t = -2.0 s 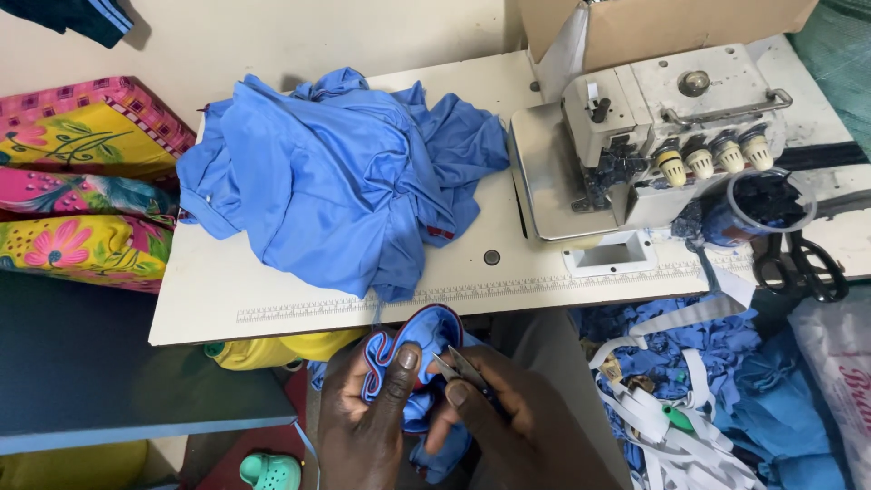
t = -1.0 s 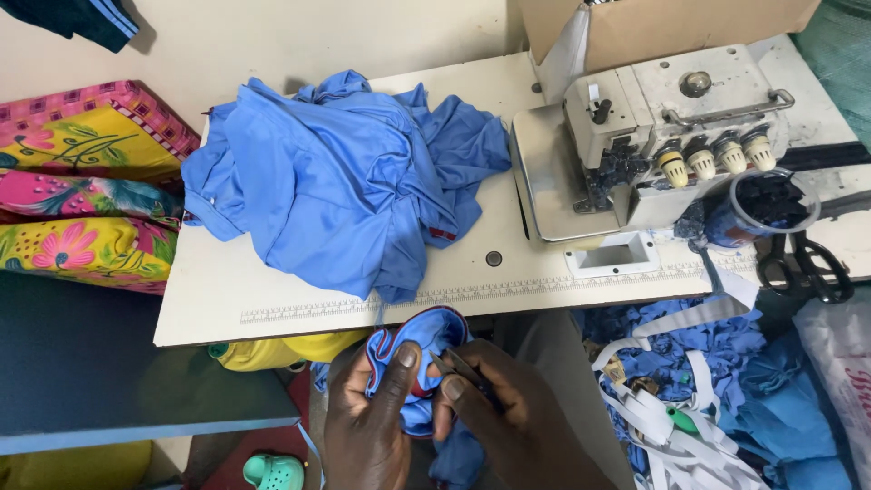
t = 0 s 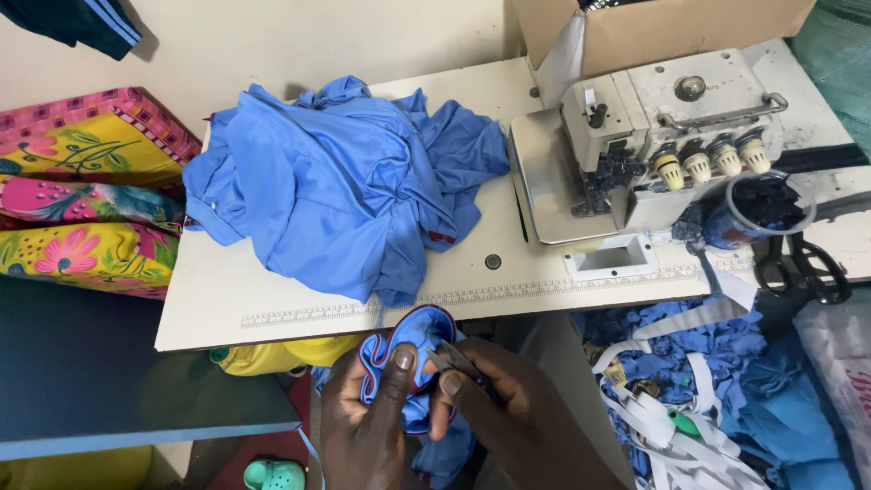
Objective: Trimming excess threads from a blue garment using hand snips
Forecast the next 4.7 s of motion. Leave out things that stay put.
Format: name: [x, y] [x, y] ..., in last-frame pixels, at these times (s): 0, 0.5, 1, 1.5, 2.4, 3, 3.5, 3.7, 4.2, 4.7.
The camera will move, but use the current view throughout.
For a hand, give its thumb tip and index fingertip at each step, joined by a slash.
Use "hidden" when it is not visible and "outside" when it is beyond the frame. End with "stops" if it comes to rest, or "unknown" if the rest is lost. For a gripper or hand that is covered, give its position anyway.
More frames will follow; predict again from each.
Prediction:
blue garment with red trim: [422, 377] [429, 380] [441, 370] [456, 360] [430, 362] [430, 366] [431, 366] [431, 366] [436, 356] [436, 362]
hand thread snips: [461, 366] [464, 345] [528, 299] [543, 264] [470, 350] [470, 348] [471, 348] [471, 350] [470, 303] [483, 340]
left hand: [405, 346]/[420, 363] [430, 334]/[437, 349] [437, 334]/[419, 307] [457, 298]/[441, 298] [405, 316]/[398, 319] [412, 322]/[410, 328] [411, 320]/[405, 325] [415, 320]/[415, 325] [420, 304]/[418, 308] [406, 306]/[401, 297]
right hand: [443, 373]/[429, 403] [447, 354]/[436, 369] [476, 317]/[489, 281] [506, 266]/[503, 277] [459, 360]/[432, 348] [454, 352]/[436, 375] [455, 354]/[447, 389] [456, 354]/[442, 363] [451, 313]/[453, 339] [469, 346]/[447, 342]

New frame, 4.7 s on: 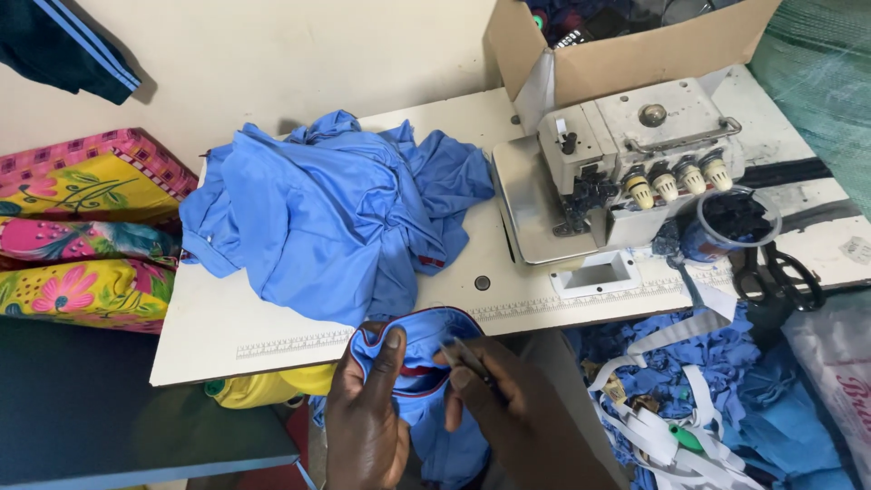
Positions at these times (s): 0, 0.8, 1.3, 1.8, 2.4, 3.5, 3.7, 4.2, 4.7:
blue garment with red trim: [425, 385] [419, 390] [421, 390] [429, 394] [460, 403] [419, 395] [421, 394] [423, 395] [419, 405]
hand thread snips: [468, 362] [463, 371] [462, 372] [480, 361] [512, 326] [457, 388] stops
left hand: [393, 332]/[389, 323] [388, 337]/[366, 307] [392, 341]/[390, 314] [402, 343]/[392, 316] [443, 366]/[413, 383] [406, 354]/[389, 383] [405, 352]/[392, 380] [409, 354]/[387, 389] [418, 355]/[396, 380]
right hand: [454, 368]/[434, 365] [448, 373]/[438, 406] [445, 374]/[453, 415] [450, 360]/[461, 392] [475, 335]/[496, 355] [441, 398]/[411, 386] [442, 397]/[413, 385] [438, 396]/[418, 418] [440, 399]/[425, 397]

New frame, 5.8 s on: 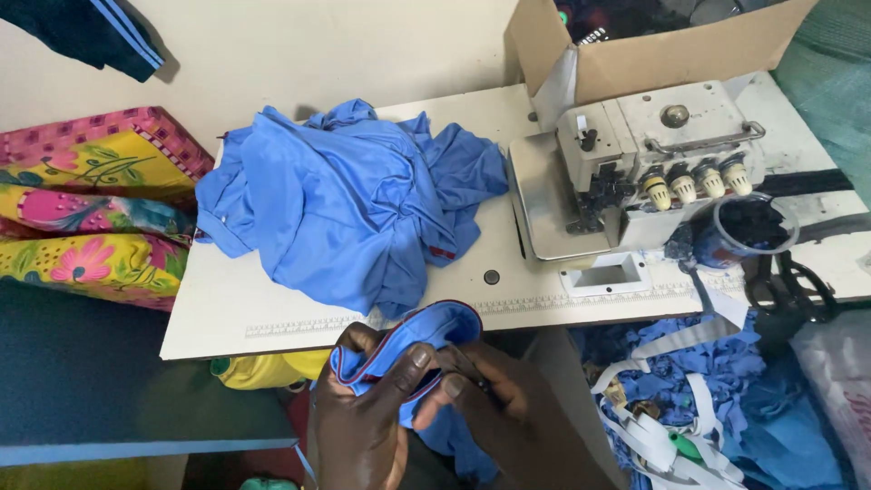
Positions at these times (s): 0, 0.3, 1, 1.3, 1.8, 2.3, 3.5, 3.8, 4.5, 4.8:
blue garment with red trim: [422, 385] [420, 384] [422, 382] [415, 387] [417, 385] [420, 379] [421, 380] [419, 383] [441, 394] [442, 392]
hand thread snips: [463, 367] [460, 367] [461, 366] [460, 374] [461, 356] [465, 359] [464, 359] [461, 367] [499, 317] [493, 318]
left hand: [422, 352]/[380, 371] [417, 348]/[381, 373] [414, 346]/[376, 371] [412, 348]/[388, 360] [415, 343]/[388, 368] [395, 340]/[363, 367] [398, 341]/[367, 369] [401, 342]/[372, 359] [396, 346]/[368, 375] [394, 346]/[362, 366]
right hand: [445, 370]/[427, 419] [439, 373]/[416, 415] [443, 373]/[411, 363] [436, 379]/[431, 403] [434, 360]/[439, 409] [451, 361]/[424, 369] [448, 358]/[423, 367] [446, 369]/[446, 408] [454, 340]/[456, 308] [465, 328]/[466, 344]

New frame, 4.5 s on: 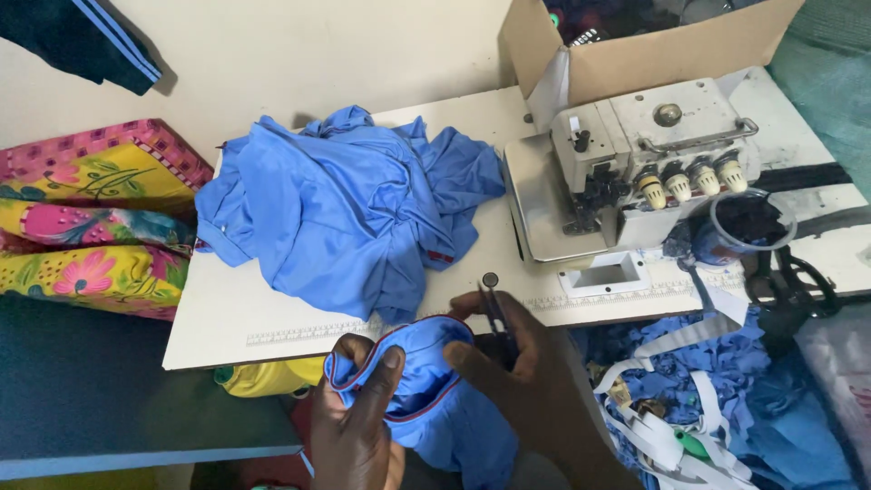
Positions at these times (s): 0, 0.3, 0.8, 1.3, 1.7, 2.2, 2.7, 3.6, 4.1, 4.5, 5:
blue garment with red trim: [438, 399] [439, 397] [441, 381] [459, 374] [439, 392] [438, 389] [391, 381] [395, 379] [400, 386] [415, 382] [427, 369]
hand thread snips: [495, 320] [489, 322] [512, 301] [490, 308] [487, 305] [496, 301] [423, 392] [424, 389] [436, 400] [453, 412] [433, 390]
left hand: [393, 352]/[365, 381] [391, 351]/[359, 372] [384, 340]/[370, 345] [450, 374]/[451, 382] [402, 353]/[411, 380] [383, 345]/[394, 356] [369, 346]/[374, 378] [376, 347]/[388, 379] [386, 345]/[384, 392] [399, 345]/[401, 392] [386, 345]/[400, 350]
right hand: [450, 345]/[452, 312] [462, 332]/[463, 348] [483, 313]/[493, 320] [457, 322]/[464, 336] [451, 326]/[453, 323] [474, 305]/[457, 291] [417, 397]/[386, 401] [415, 396]/[383, 399] [418, 400]/[418, 440] [430, 406]/[414, 420] [400, 405]/[428, 346]

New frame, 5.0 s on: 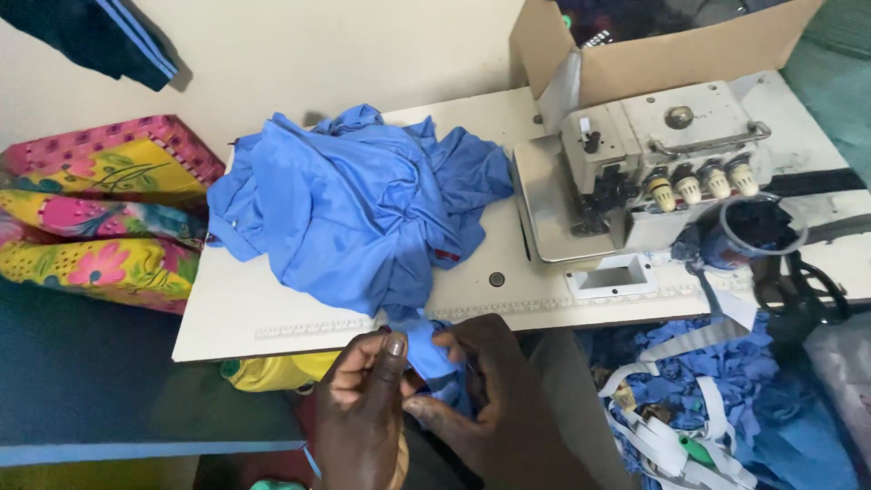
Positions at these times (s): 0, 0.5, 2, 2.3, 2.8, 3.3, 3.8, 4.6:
blue garment with red trim: [435, 365] [432, 384] [435, 403] [411, 395] [409, 399] [413, 399] [410, 398] [411, 411]
hand thread snips: [441, 385] [474, 344] [494, 317] [440, 379] stops
left hand: [395, 341]/[408, 346] [407, 353]/[407, 311] [398, 342]/[404, 371] [389, 339]/[402, 361] [387, 344]/[401, 365] [391, 343]/[403, 374] [388, 343]/[401, 376] [390, 348]/[406, 370]
right hand: [409, 399]/[437, 342] [452, 355]/[442, 352] [483, 320]/[467, 310] [425, 392]/[401, 385] [422, 393]/[394, 383] [422, 392]/[393, 385] [420, 393]/[401, 393] [423, 401]/[430, 437]

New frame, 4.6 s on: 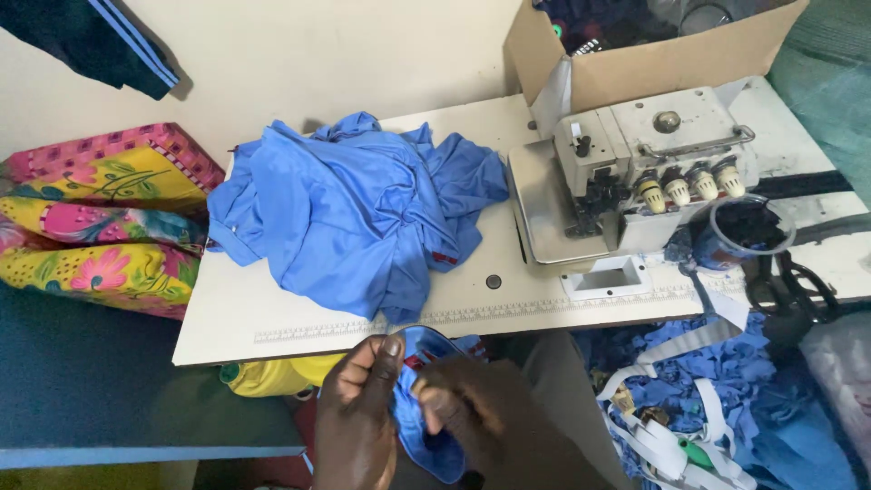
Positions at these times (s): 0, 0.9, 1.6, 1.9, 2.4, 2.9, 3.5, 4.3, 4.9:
blue garment with red trim: [415, 402] [453, 390] [462, 386] [460, 384] [441, 344] [420, 361] [412, 367] [420, 366] [425, 371]
hand thread snips: [438, 370] [475, 314] [488, 309] [502, 303] [448, 387] [469, 356] [449, 360] [457, 359] [460, 359]
left hand: [395, 341]/[410, 363] [443, 363]/[450, 361] [455, 364]/[459, 349] [416, 352]/[422, 355] [408, 327]/[424, 365] [401, 329]/[419, 326] [403, 336]/[418, 350] [411, 335]/[421, 344] [414, 335]/[424, 352]
right hand: [428, 389]/[433, 426] [455, 324]/[465, 348] [470, 313]/[466, 337] [483, 310]/[495, 331] [435, 393]/[430, 359] [469, 365]/[441, 366] [436, 371]/[416, 383] [449, 369]/[421, 375] [451, 364]/[428, 382]

